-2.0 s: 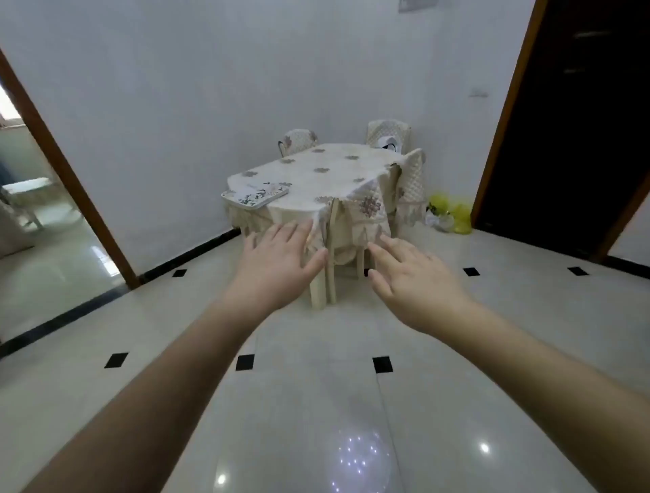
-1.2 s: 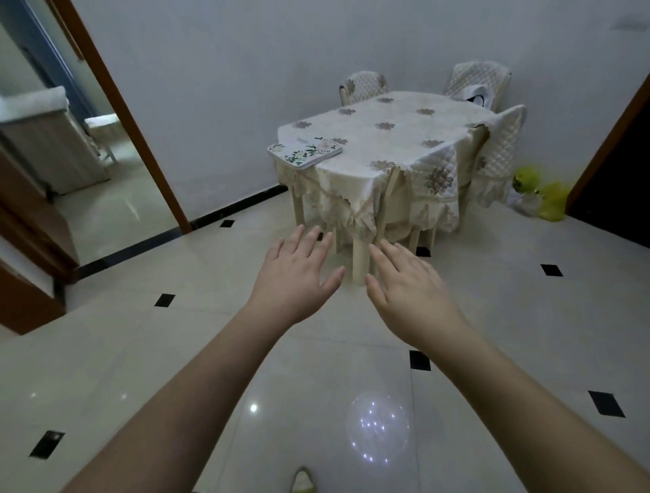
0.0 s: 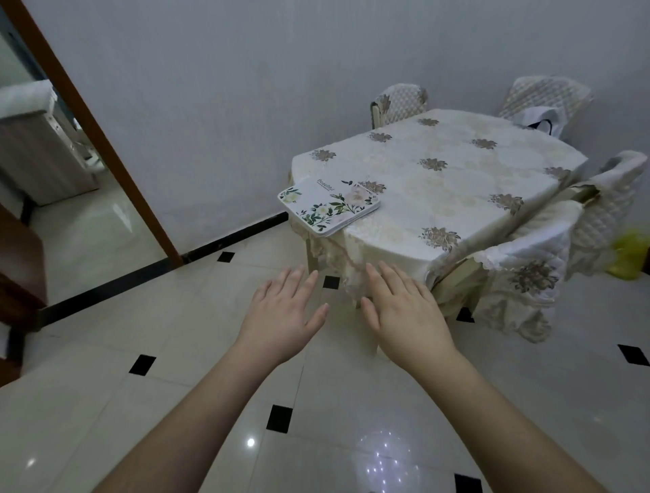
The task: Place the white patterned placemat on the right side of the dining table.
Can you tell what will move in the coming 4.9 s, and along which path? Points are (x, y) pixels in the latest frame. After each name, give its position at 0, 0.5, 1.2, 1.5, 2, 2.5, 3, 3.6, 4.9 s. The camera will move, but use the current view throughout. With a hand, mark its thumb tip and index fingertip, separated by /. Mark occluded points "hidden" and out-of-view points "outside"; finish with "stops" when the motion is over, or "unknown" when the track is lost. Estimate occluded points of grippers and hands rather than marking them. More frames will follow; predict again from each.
white floral placemat with "Beautiful" lettering: (329, 202) (329, 202) (329, 202) (329, 202) (329, 202) (329, 202) (329, 202) (324, 193) (365, 238)
left hand: (325, 304)/(314, 265) (300, 223)/(293, 208) (287, 187)/(291, 183) (306, 194)/(306, 191) (314, 201)/(316, 201) (309, 196)/(316, 197) (303, 188)/(312, 188) (302, 178)/(312, 168) (351, 204)/(368, 189)
right hand: (366, 300)/(373, 277) (332, 224)/(338, 211) (308, 200)/(321, 201) (322, 209)/(331, 213) (331, 212)/(340, 207) (328, 207)/(341, 205) (326, 204)/(350, 206) (335, 202)/(350, 199) (367, 263)/(393, 256)

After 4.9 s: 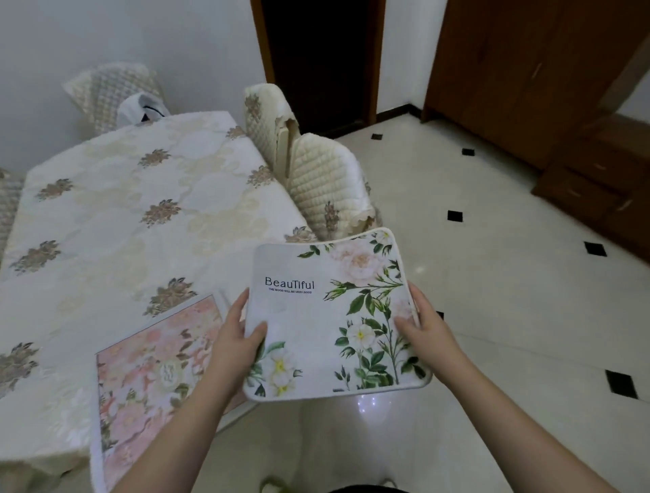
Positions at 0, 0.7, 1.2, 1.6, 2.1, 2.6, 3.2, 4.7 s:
white floral placemat with "Beautiful" lettering: (333, 314) (453, 248) (451, 190) (444, 161) (412, 133) (336, 136) (267, 183) (258, 234)
left hand: (265, 322)/(248, 288) (388, 237)/(386, 204) (398, 180)/(391, 156) (399, 157)/(390, 138) (377, 137)/(363, 118) (306, 157)/(285, 144) (257, 214)/(230, 213) (276, 261)/(267, 272)
right hand: (396, 317)/(399, 280) (523, 263)/(535, 231) (510, 199)/(521, 173) (494, 162)/(498, 141) (450, 127)/(447, 109) (366, 115)/(358, 96) (284, 153)/(275, 150) (248, 199)/(238, 202)

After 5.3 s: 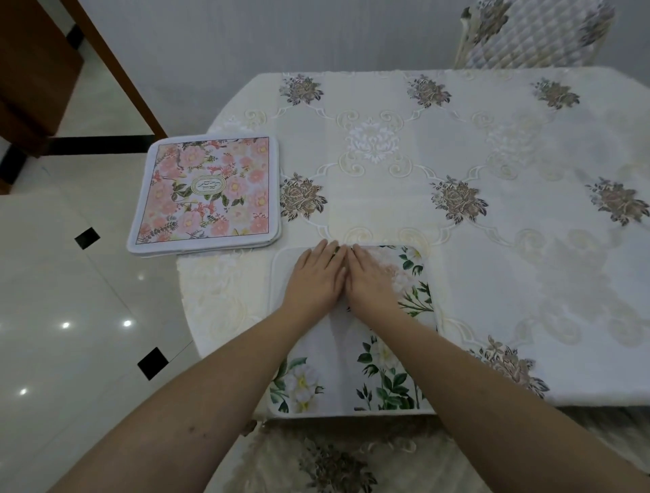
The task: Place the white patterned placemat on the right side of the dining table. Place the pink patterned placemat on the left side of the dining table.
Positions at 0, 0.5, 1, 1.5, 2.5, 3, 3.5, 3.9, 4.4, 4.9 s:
left hand: (342, 268)/(340, 250) (338, 275)/(334, 248) (303, 292)/(296, 258) (334, 324)/(326, 290) (303, 374)/(300, 336) (288, 399)/(287, 349) (258, 449)/(263, 373) outside/(109, 439) outside outside
right hand: (346, 269)/(349, 246) (347, 273)/(354, 246) (404, 280)/(415, 253) (352, 318)/(359, 286) (413, 353)/(421, 320) (360, 400)/(385, 355) (351, 435)/(354, 413) outside/(232, 434) outside outside

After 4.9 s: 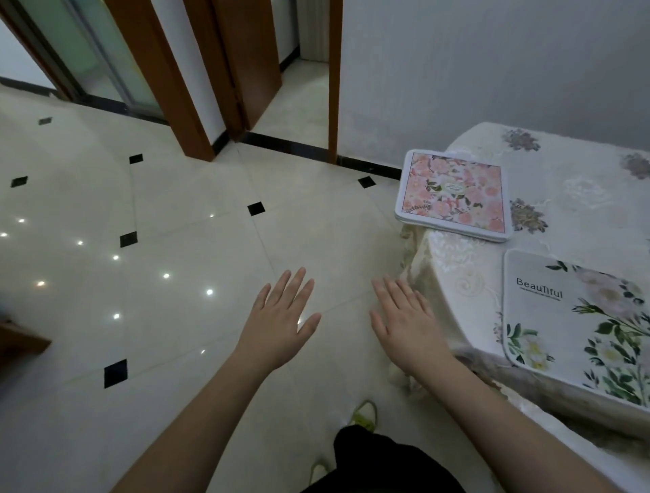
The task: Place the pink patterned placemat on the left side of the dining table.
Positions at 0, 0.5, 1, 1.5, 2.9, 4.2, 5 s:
pink floral placemat: (454, 192) (454, 192) (454, 192) (454, 192) (454, 192) (453, 190) (449, 174)
left hand: (318, 314)/(310, 277) (351, 246)/(342, 224) (327, 199)/(322, 187) (309, 147)/(314, 138) (443, 175)/(459, 176) (446, 173)/(466, 170) (444, 150)/(466, 143)
right hand: (375, 310)/(377, 282) (398, 244)/(395, 226) (366, 200)/(371, 191) (349, 164)/(360, 162) (461, 176)/(479, 187) (439, 198)/(463, 219) (449, 194)/(479, 205)

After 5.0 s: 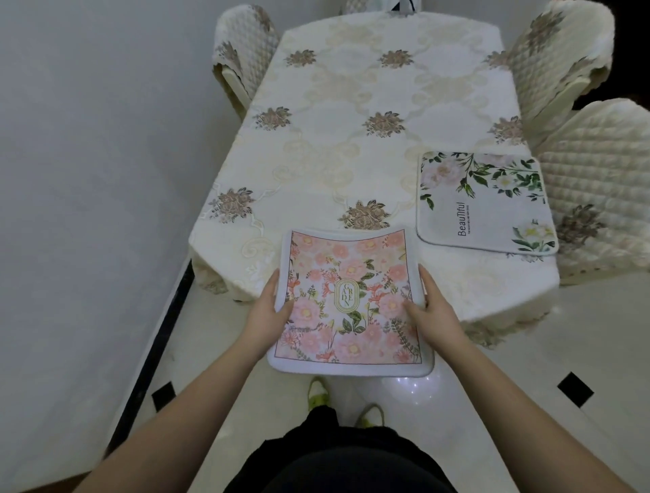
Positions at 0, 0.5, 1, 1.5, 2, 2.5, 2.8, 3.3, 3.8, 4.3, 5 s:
pink floral placemat: (347, 296) (270, 298) (100, 358) (13, 368) (68, 272) (97, 208) (107, 187) (104, 156) (162, 130) (221, 95) (264, 92)
left hand: (291, 300)/(278, 268) (207, 323)/(182, 289) (33, 399)/(11, 373) outside (8, 302)/outside (40, 225)/(26, 204) (57, 198)/(49, 176) (66, 158)/(64, 139) (128, 125)/(130, 107) (191, 77)/(199, 56) (255, 66)/(270, 49)
right hand: (403, 299)/(417, 263) (335, 287)/(343, 248) (159, 329)/(169, 286) (65, 330)/(71, 287) (117, 245)/(123, 214) (144, 193)/(150, 165) (148, 179)/(160, 154) (136, 153)/(151, 129) (190, 135)/(209, 118) (241, 115)/(265, 106) (258, 116)/(279, 117)

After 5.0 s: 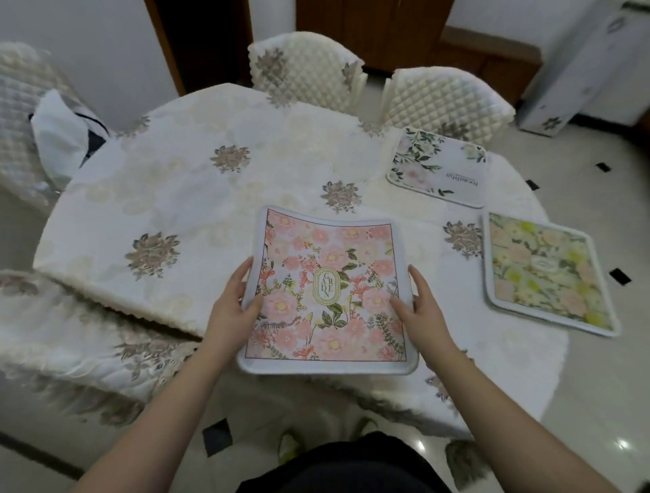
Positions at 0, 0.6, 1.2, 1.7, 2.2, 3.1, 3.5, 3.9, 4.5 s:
pink floral placemat: (327, 288) (410, 312) (413, 317) (413, 325) stops
left hand: (263, 293)/(252, 258) (358, 301)/(355, 270) (356, 303)/(350, 281) (355, 313)/(350, 291) (396, 285)/(392, 269) (402, 291)/(403, 267) (389, 285)/(388, 260) (406, 298)/(399, 279) (376, 315)/(375, 286)
right hand: (392, 295)/(409, 265) (468, 330)/(482, 315) (482, 341)/(482, 325) (483, 357)/(485, 340) (450, 308)/(455, 291) (428, 294)/(440, 275) (451, 306)/(464, 287) (425, 313)/(429, 297) (440, 335)/(455, 313)

